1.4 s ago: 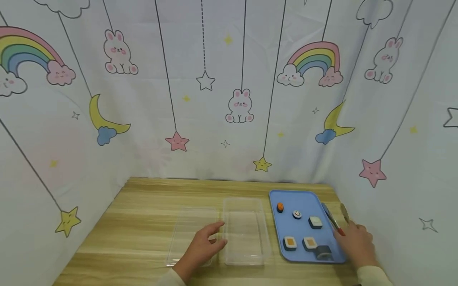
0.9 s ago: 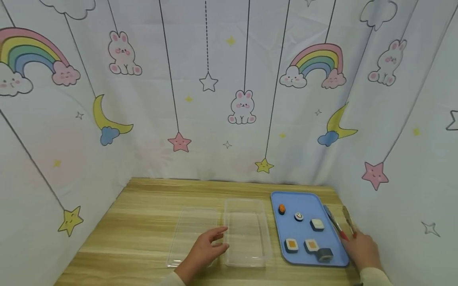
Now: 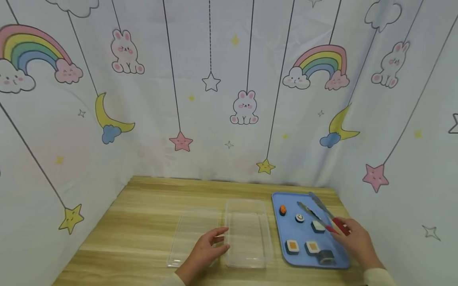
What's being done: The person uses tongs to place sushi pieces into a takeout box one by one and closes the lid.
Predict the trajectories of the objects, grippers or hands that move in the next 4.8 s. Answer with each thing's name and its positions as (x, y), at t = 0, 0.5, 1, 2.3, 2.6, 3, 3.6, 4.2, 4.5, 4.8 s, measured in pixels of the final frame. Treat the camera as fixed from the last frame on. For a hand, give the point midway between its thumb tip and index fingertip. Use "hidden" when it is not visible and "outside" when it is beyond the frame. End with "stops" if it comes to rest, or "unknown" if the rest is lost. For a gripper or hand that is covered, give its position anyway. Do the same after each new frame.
red-handled metal tongs: (331, 222) (311, 225) (309, 224) (309, 221) (301, 214) (272, 212) (258, 215) (264, 208) (292, 203) (324, 224)
orange roe-topped sushi: (283, 210) (283, 210) (283, 210) (286, 208) (276, 201) (247, 204) (237, 216) stops
right hand: (328, 224) (309, 226) (307, 225) (308, 224) (300, 217) (272, 213) (260, 215) (265, 209) (292, 206) (323, 224)

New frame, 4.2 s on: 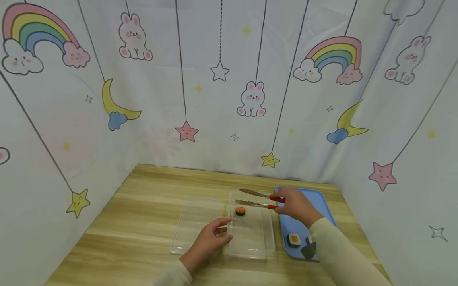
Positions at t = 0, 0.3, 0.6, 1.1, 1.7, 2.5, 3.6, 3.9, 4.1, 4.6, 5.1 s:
red-handled metal tongs: (268, 202) (297, 198) (328, 220) (328, 225) (320, 215) (269, 220) (324, 218) (342, 235) (344, 237) (345, 237) (330, 223)
small round white sushi roll: (302, 213) (302, 213) (302, 213) (302, 211) (293, 200) (240, 220) (238, 227) stops
square plain white sushi: (320, 221) (320, 221) (320, 221) (320, 221) (320, 221) (320, 221) (320, 221) (320, 221) (320, 221) (320, 220) (303, 204)
right hand: (268, 203) (296, 201) (326, 220) (328, 226) (319, 218) (270, 220) (322, 220) (341, 236) (344, 238) (344, 240) (329, 225)

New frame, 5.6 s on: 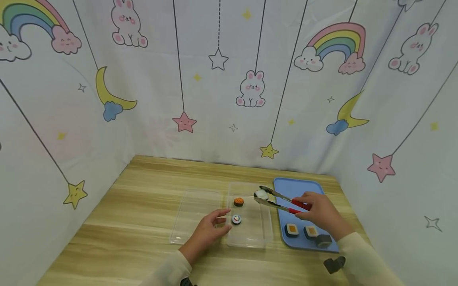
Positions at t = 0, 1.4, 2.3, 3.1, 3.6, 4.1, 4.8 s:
red-handled metal tongs: (288, 205) (313, 212) (360, 250) (360, 243) (308, 215) (271, 218) (269, 209)
square plain white sushi: (261, 195) (247, 212) stops
square sushi with dark red center: (323, 240) (323, 240) (323, 238) (323, 226) (273, 210) (241, 230) (238, 226)
right hand: (289, 207) (312, 214) (360, 252) (359, 245) (308, 216) (271, 218) (270, 209)

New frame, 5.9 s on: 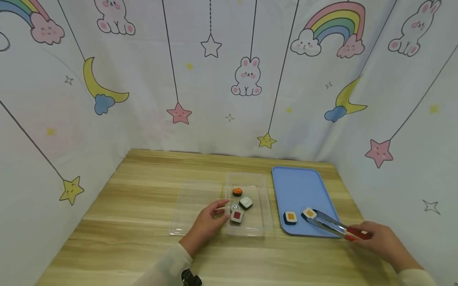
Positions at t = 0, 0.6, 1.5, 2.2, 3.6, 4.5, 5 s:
red-handled metal tongs: (344, 232) (334, 218) (277, 183) (282, 180) (325, 221) (277, 202) (283, 195)
square sushi with orange center: (308, 214) (299, 199) (249, 187) (251, 192) stops
square sushi with orange center: (290, 218) (290, 218) (290, 218) (290, 218) (291, 210) (250, 211) (250, 213)
right hand: (345, 234) (334, 220) (277, 185) (283, 182) (325, 223) (278, 202) (284, 195)

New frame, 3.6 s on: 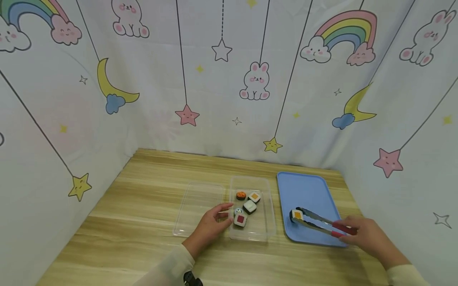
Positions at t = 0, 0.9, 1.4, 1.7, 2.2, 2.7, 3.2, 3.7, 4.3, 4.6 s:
red-handled metal tongs: (331, 229) (283, 207) (289, 200) (333, 198) (350, 217) stops
square sushi with orange center: (296, 215) (255, 215) stops
left hand: (229, 210) (229, 210) (229, 210) (229, 209) (231, 208) (232, 206) (197, 188) (190, 196) (190, 196) (186, 193)
right hand: (331, 230) (283, 207) (290, 200) (326, 199) (347, 219) (346, 220) (279, 192) (210, 198) stops

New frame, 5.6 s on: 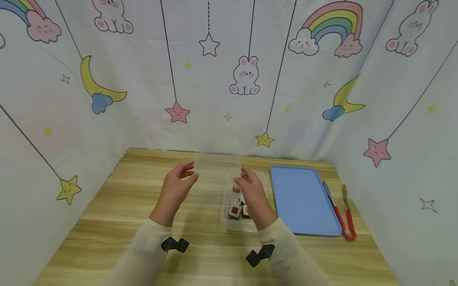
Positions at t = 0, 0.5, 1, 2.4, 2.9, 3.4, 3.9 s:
clear plastic lid: (218, 175) (228, 170) (235, 165) (243, 179) (244, 191) (246, 197) (246, 197)
left hand: (194, 167) (204, 163) (209, 164) (216, 176) (222, 192) (224, 197) (226, 198)
right hand: (234, 171) (245, 166) (253, 164) (262, 180) (259, 197) (259, 202) (260, 201)

